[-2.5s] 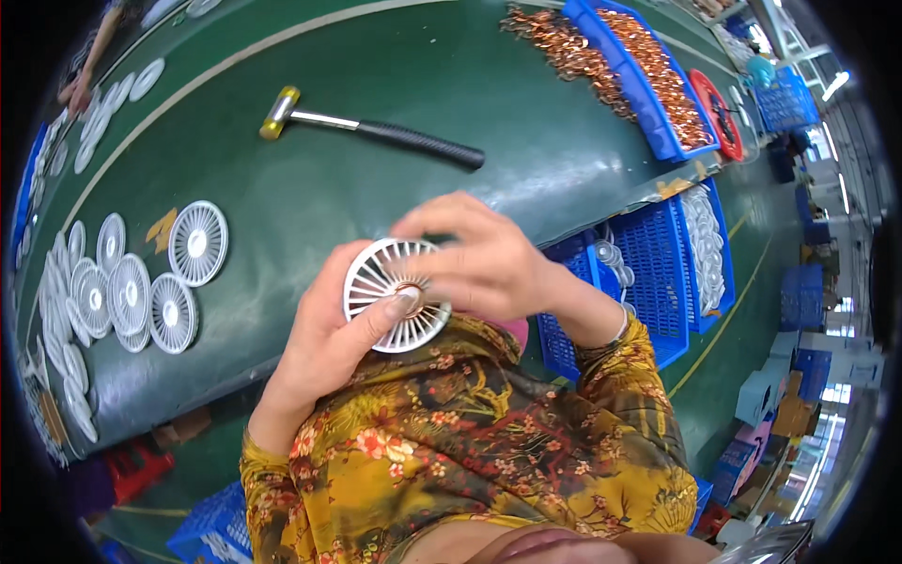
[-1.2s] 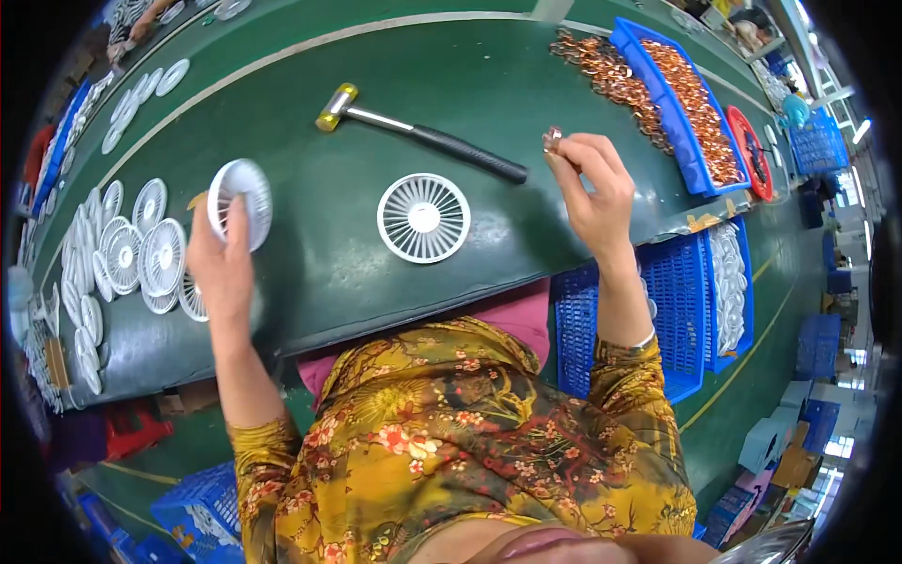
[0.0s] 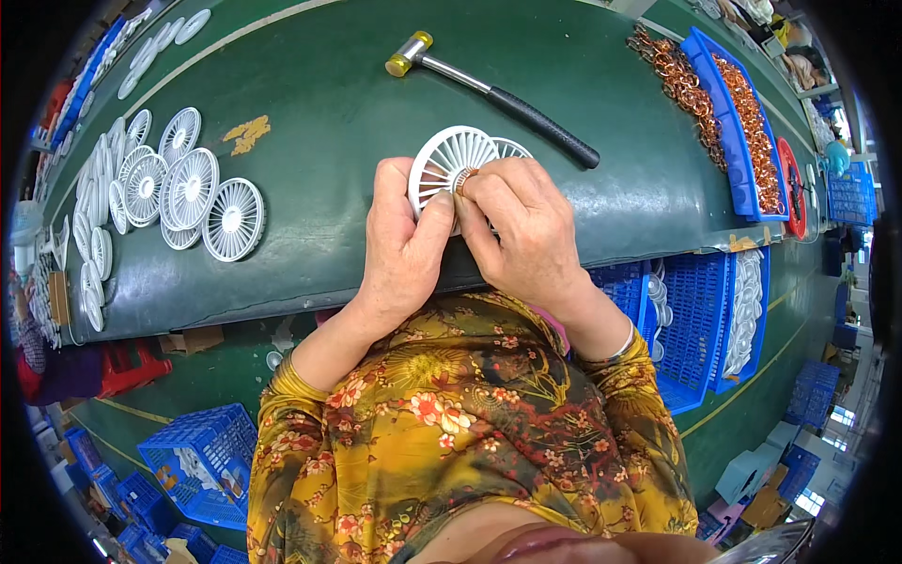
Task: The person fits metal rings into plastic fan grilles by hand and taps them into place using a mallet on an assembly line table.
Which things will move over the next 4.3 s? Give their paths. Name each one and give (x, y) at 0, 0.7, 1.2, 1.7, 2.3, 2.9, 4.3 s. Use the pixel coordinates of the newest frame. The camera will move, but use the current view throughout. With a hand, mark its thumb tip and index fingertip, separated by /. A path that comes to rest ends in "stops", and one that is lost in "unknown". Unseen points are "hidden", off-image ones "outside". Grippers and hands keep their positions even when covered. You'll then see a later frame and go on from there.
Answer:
white plastic fan grille: (454, 173) (460, 171) (459, 172) (462, 194) (367, 155) (393, 166) (393, 166)
white plastic fan grille: (233, 220) (233, 220) (233, 220) (233, 220) (233, 220) (238, 210) (441, 188)
copper-colored metal ring: (467, 180) (476, 174) (472, 176) (471, 193) (371, 162) hidden hidden
copper-colored metal ring: hidden hidden hidden hidden hidden (650, 121) (450, 192)
left hand: (439, 194)/(432, 175) (452, 197)/(438, 145) (450, 194)/(434, 150) (449, 196)/(448, 151) (368, 176)/(360, 134) (268, 217)/(239, 187) (420, 181)/(422, 159)
right hand: (470, 201)/(476, 193) (474, 195)/(492, 176) (474, 198)/(476, 184) (475, 214)/(477, 174) (661, 90)/(674, 88) (657, 110)/(657, 119) (459, 217)/(458, 202)

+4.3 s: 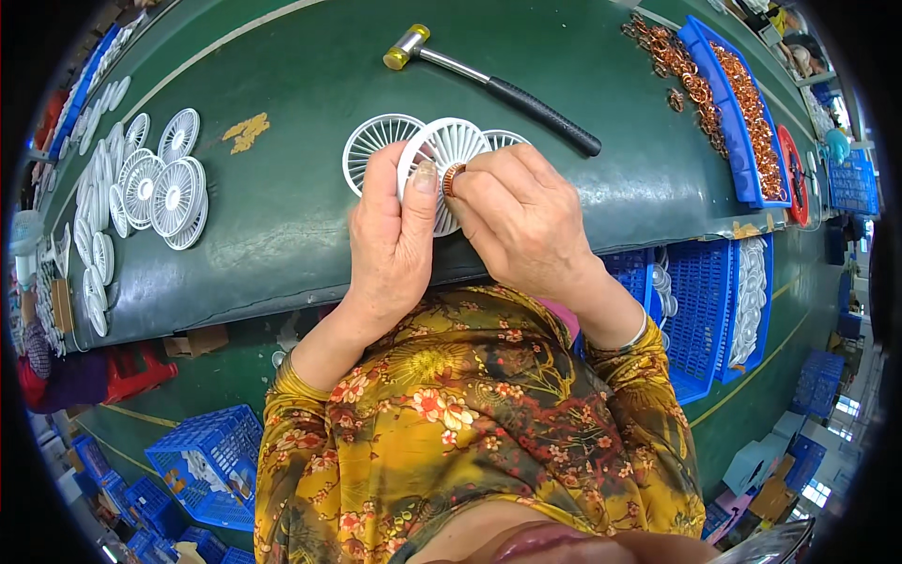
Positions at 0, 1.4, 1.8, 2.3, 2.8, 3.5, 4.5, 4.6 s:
white plastic fan grille: (445, 175) (320, 158) stops
white plastic fan grille: (173, 197) (173, 197) (180, 192) (285, 152) (467, 176) (472, 193) (460, 174) (462, 175)
copper-colored metal ring: hidden hidden hidden (612, 129) (481, 182) (475, 192) (472, 176) (473, 177)
left hand: (424, 169)/(425, 149) (249, 155)/(206, 138) (194, 194)/(166, 189) (271, 173)/(260, 145) (422, 162)/(446, 139) (427, 172)/(458, 148) (433, 163)/(443, 145) (433, 166)/(444, 146)
right hand: (464, 206)/(462, 191) (681, 111)/(683, 102) (660, 109)/(663, 113) (603, 149)/(616, 141) (465, 202)/(493, 200) (471, 205)/(469, 164) (497, 200)/(515, 190) (493, 198)/(511, 188)

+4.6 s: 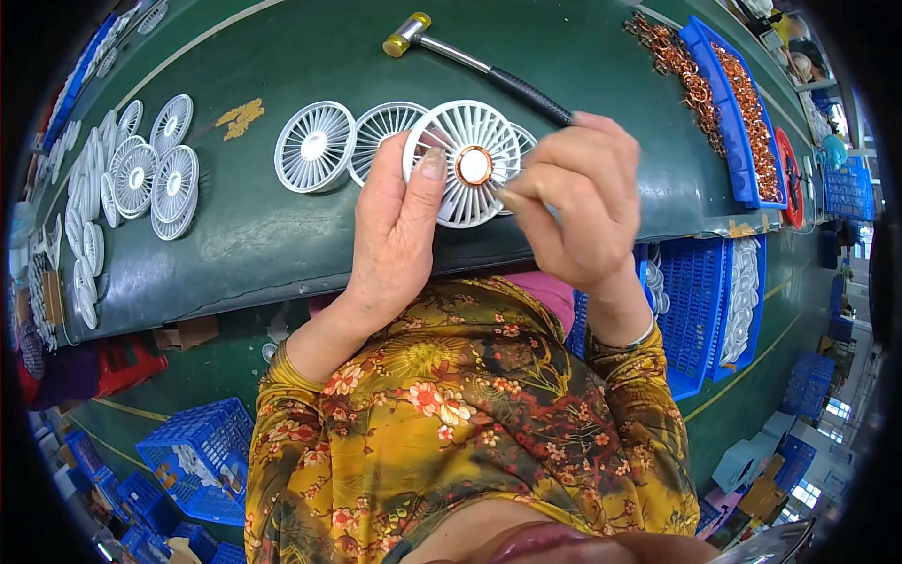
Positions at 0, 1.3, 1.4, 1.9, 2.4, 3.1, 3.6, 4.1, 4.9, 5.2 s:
white plastic fan grille: (462, 164) (434, 133) (434, 134) (451, 132) (438, 136) (449, 141) (456, 142) (448, 140) (465, 144) (463, 140)
copper-colored metal ring: (474, 166) (426, 140) (431, 140) (461, 138) (462, 137) (471, 142) (478, 144) (472, 144) (485, 149) (482, 145)
copper-colored metal ring: hidden (667, 96) (645, 91) (470, 181) (470, 179) (484, 188) (478, 189) (471, 190) (484, 197) (482, 195)
left hand: (433, 154)/(445, 134) (394, 149)/(391, 123) (401, 147)/(396, 121) (431, 147)/(431, 123) (426, 165)/(430, 136) (437, 165)/(442, 146) (445, 178)/(445, 146) (448, 181)/(437, 150) (459, 192)/(451, 150) (455, 192)/(444, 148)
right hand: (494, 189)/(513, 178) (666, 99)/(668, 101) (650, 102)/(651, 103) (470, 208)/(486, 196) (466, 201)/(477, 190) (477, 211)/(495, 205) unknown

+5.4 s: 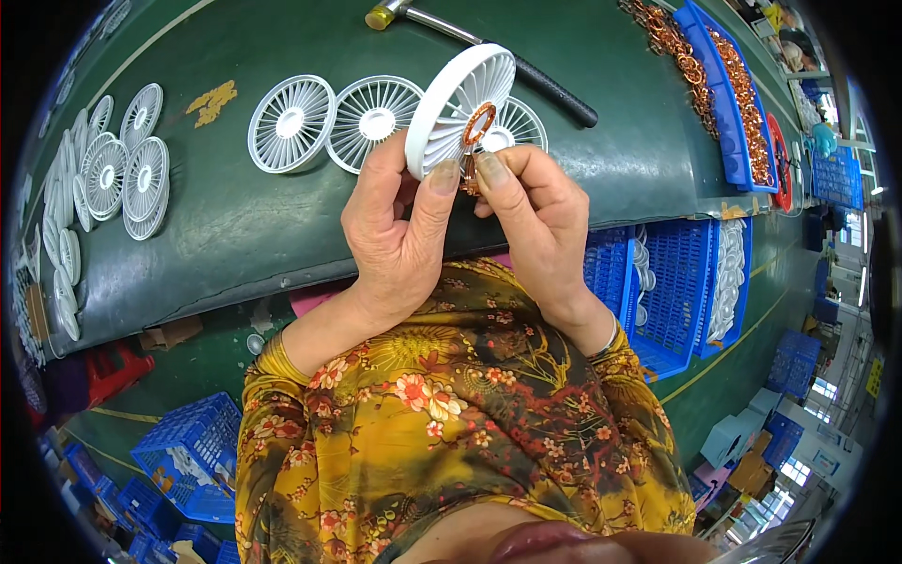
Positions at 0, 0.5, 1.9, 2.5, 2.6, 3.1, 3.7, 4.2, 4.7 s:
white plastic fan grille: (462, 114) (455, 119) (383, 81) (247, 99) (196, 140) (237, 164) (229, 169) (226, 161) (226, 161)
copper-colored metal ring: (479, 123) (470, 129) (392, 83) (248, 97) (196, 137) (244, 160) hidden hidden hidden
copper-colored metal ring: (471, 173) (459, 179) (447, 151) (447, 151) (447, 151) (451, 155) (470, 151) (540, 153) (531, 155)
left hand: (447, 179)/(433, 128) (446, 174)/(425, 136) (358, 127)/(365, 103) (223, 146)/(226, 124) (173, 178)/(177, 159) (228, 186)/(214, 187) (248, 197)/(235, 168) (211, 195)/(197, 179) (167, 187)/(149, 161)
right hand: (478, 168)/(478, 182) (456, 166)/(465, 184) (431, 203)/(448, 192) (488, 232)/(507, 224) (536, 166)/(553, 165) (472, 175)/(481, 154) (471, 164)/(481, 159) (538, 162)/(547, 161) (528, 165)/(539, 163)

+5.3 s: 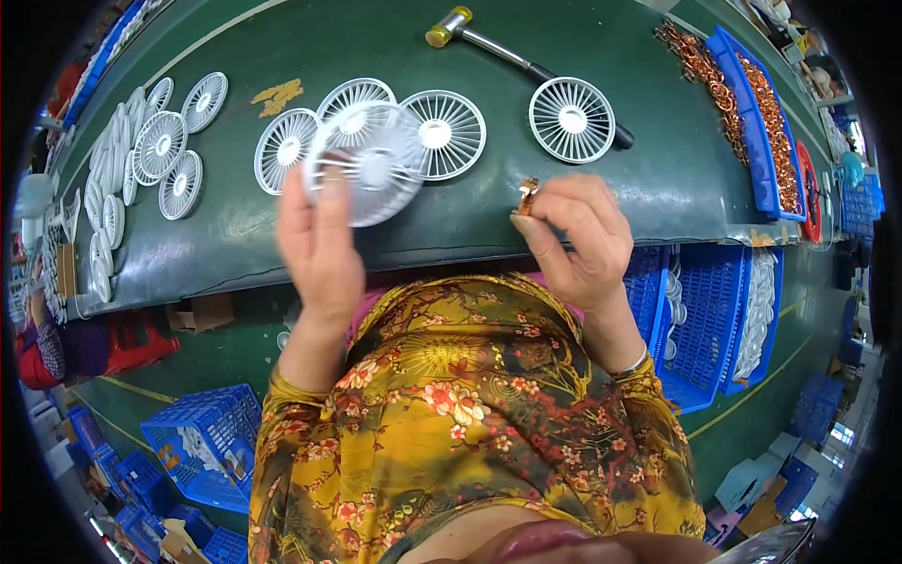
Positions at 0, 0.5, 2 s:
white plastic fan grille: (366, 164) (465, 185) (530, 254)
copper-colored metal ring: (527, 196) (476, 191) (539, 268)
left hand: (325, 180)/(331, 152) (436, 185)/(442, 154) (521, 272)/(522, 209)
right hand: (517, 217)/(534, 205) (480, 212)/(490, 208) (550, 271)/(533, 231)

